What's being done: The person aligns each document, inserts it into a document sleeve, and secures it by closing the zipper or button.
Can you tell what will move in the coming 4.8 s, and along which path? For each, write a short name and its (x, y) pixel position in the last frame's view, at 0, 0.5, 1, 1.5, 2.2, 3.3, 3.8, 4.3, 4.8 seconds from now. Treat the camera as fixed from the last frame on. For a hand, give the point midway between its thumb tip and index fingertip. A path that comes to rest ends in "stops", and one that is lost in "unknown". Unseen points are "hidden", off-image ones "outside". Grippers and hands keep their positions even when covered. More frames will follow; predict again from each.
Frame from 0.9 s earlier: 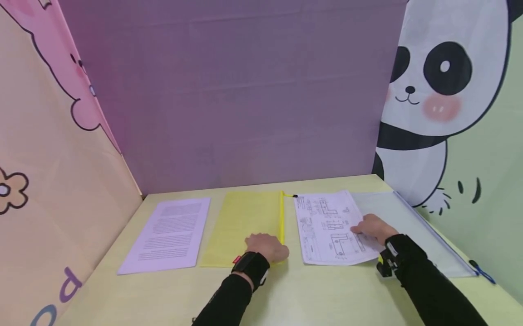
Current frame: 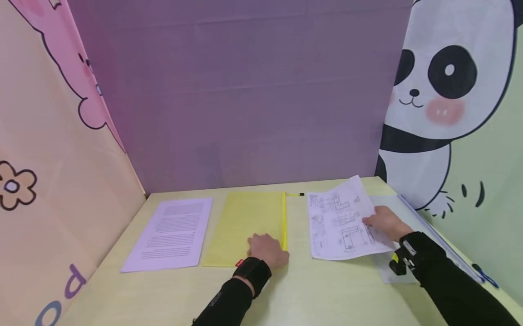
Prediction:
white sheet with technical drawings: (343, 223) (341, 200) (326, 202) (325, 200) (316, 216) (317, 225) (318, 225) (318, 224) (313, 223)
right hand: (368, 216) (364, 201) (349, 205) (347, 206) (337, 214) (338, 224) (338, 223) (338, 223) (333, 222)

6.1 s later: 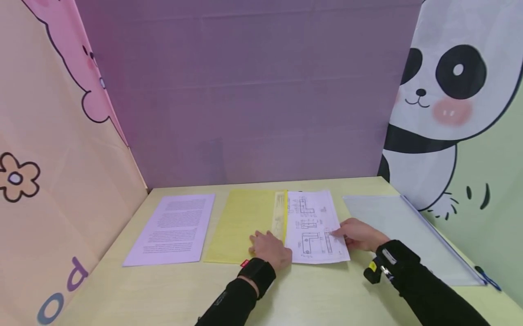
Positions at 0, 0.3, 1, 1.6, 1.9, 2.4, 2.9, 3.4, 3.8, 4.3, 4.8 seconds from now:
white sheet with technical drawings: (306, 225) (306, 224) (296, 223) (293, 223) (293, 224) (292, 225) (293, 223) (287, 223) (288, 223) (287, 223) (284, 222)
right hand: (331, 234) (334, 234) (324, 232) (323, 234) (327, 238) (326, 241) (326, 241) (321, 240) (320, 240) (320, 240) (316, 240)

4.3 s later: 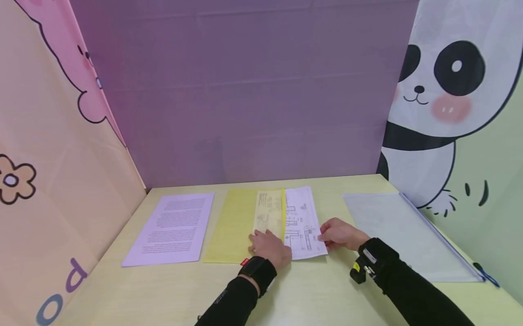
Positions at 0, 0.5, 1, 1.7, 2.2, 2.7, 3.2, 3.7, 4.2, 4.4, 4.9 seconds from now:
white sheet with technical drawings: (286, 222) (282, 221) (278, 222) (277, 222) (275, 222) (267, 221) (263, 221) (264, 221) (265, 221) (263, 221) (257, 221)
right hand: (319, 239) (314, 239) (309, 239) (309, 238) (307, 238) (299, 238) (294, 238) (295, 239) (296, 240) (293, 239) (289, 239)

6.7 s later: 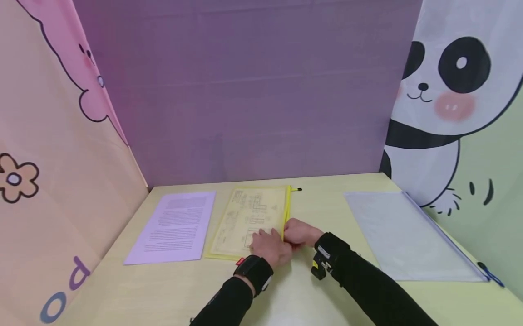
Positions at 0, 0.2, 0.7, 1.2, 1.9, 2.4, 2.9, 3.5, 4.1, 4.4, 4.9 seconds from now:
white sheet with technical drawings: (253, 220) (252, 221) (255, 222) (260, 220) (272, 222) stops
yellow zippered document sleeve: (251, 222) (250, 222) (254, 222) (260, 221) (272, 224) stops
left hand: (283, 237) (283, 236) (283, 239) (281, 245) (273, 255) stops
right hand: (286, 242) (286, 242) (288, 245) (303, 237) (333, 216) (335, 219) (338, 221) (333, 219) (330, 223) stops

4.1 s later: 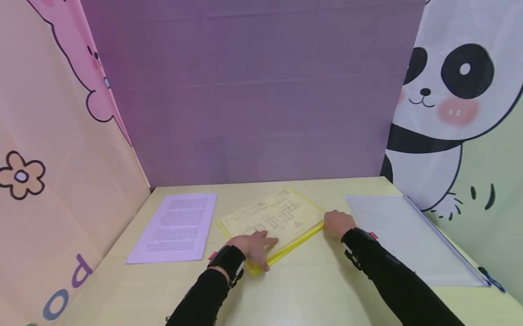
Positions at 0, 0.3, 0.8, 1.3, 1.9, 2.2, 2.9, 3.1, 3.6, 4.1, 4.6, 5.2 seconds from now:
right hand: (331, 225) (330, 227) (329, 226) (329, 227) (323, 229) (320, 230) (315, 232) (313, 233) (314, 233) (312, 234) (310, 236) (309, 237)

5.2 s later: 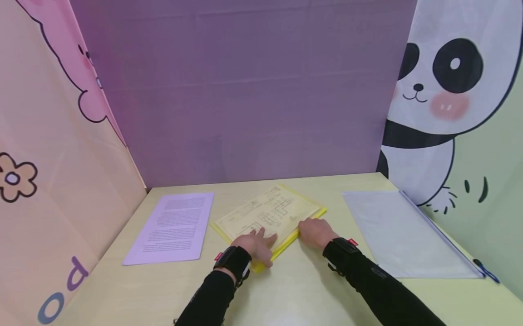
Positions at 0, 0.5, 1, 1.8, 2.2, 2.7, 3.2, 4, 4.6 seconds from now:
white sheet with technical drawings: (268, 221) (268, 221) (268, 221) (269, 221) (269, 221) (270, 221) (268, 221) (260, 223) (254, 223)
yellow zippered document sleeve: (268, 223) (268, 223) (268, 223) (269, 223) (269, 222) (270, 223) (268, 223) (261, 224) (255, 225)
right hand: (305, 234) (299, 239) (299, 239) (290, 249) (289, 249) (289, 251) (283, 257) (291, 249) (297, 233)

